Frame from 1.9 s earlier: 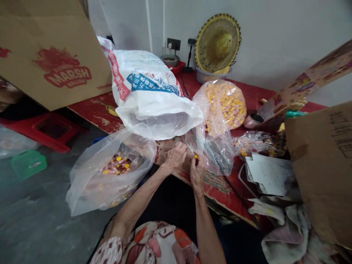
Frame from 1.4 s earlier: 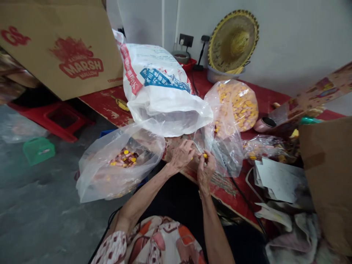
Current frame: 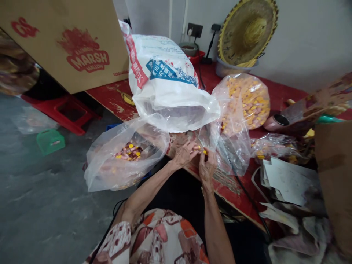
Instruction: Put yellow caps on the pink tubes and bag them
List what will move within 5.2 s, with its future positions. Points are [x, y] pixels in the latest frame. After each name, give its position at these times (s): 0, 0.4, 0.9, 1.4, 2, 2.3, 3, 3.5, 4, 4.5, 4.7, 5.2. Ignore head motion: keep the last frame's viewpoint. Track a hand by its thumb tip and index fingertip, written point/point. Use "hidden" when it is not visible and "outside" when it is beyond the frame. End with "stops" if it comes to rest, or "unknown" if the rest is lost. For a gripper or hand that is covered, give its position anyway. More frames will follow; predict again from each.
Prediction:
pink tube with yellow cap: [197, 148] [196, 152] [194, 151] [190, 154] hidden hidden hidden [172, 140] stops
left hand: [196, 148]/[197, 147] [195, 150]/[196, 150] [195, 145]/[195, 145] [189, 146]/[189, 147] [159, 130]/[160, 129] [171, 121]/[170, 118] [185, 128]/[184, 124] [200, 140]/[195, 141] [207, 150]/[207, 152] [200, 145]/[208, 140] [199, 143]/[207, 138] [198, 142]/[207, 136]
right hand: [204, 152]/[203, 148] [204, 151]/[203, 148] [204, 151]/[204, 148] [201, 152]/[201, 148] [202, 152]/[201, 149] [203, 150]/[201, 148] [204, 144]/[203, 144] [205, 143]/[203, 146] [216, 138]/[203, 141] [214, 143]/[207, 143] [213, 144]/[207, 142] [209, 144]/[205, 142]

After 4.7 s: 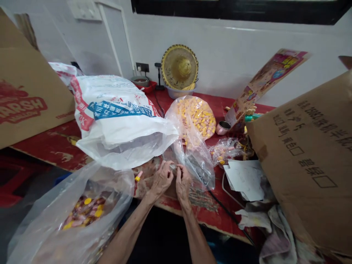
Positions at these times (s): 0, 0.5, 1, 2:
right hand: [180, 168]/[175, 166] [177, 169]/[174, 167] [177, 169]/[173, 167] [180, 139]/[177, 137]

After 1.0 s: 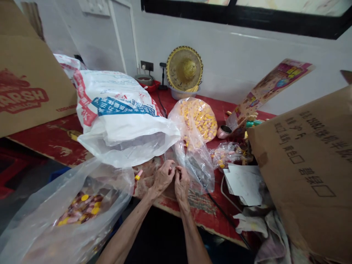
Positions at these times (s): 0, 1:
right hand: [177, 169]/[173, 167] [182, 140]/[178, 137]

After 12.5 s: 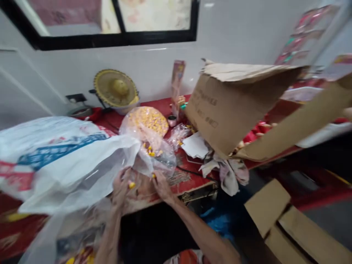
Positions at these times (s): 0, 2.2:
left hand: [131, 167]/[130, 169] [157, 170]/[155, 169]
right hand: [151, 175]/[148, 173] [160, 168]/[158, 165]

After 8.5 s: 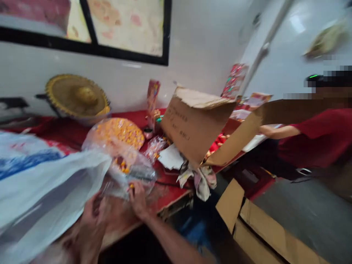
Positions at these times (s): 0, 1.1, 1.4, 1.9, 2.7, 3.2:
pink tube with yellow cap: hidden hidden [120, 196] [114, 196] [121, 199] [131, 201]
pink tube with yellow cap: hidden hidden hidden hidden [112, 223] [123, 224]
left hand: [107, 201]/[105, 193] [119, 197]/[122, 198] [117, 194]/[118, 194] [111, 199]/[111, 199] [116, 195]/[115, 197] [126, 197]/[125, 202]
right hand: [128, 186]/[125, 183] [134, 194]/[128, 190] [134, 197]/[126, 197] [133, 198]/[125, 199] [133, 197]/[126, 198] [130, 179]/[120, 188]

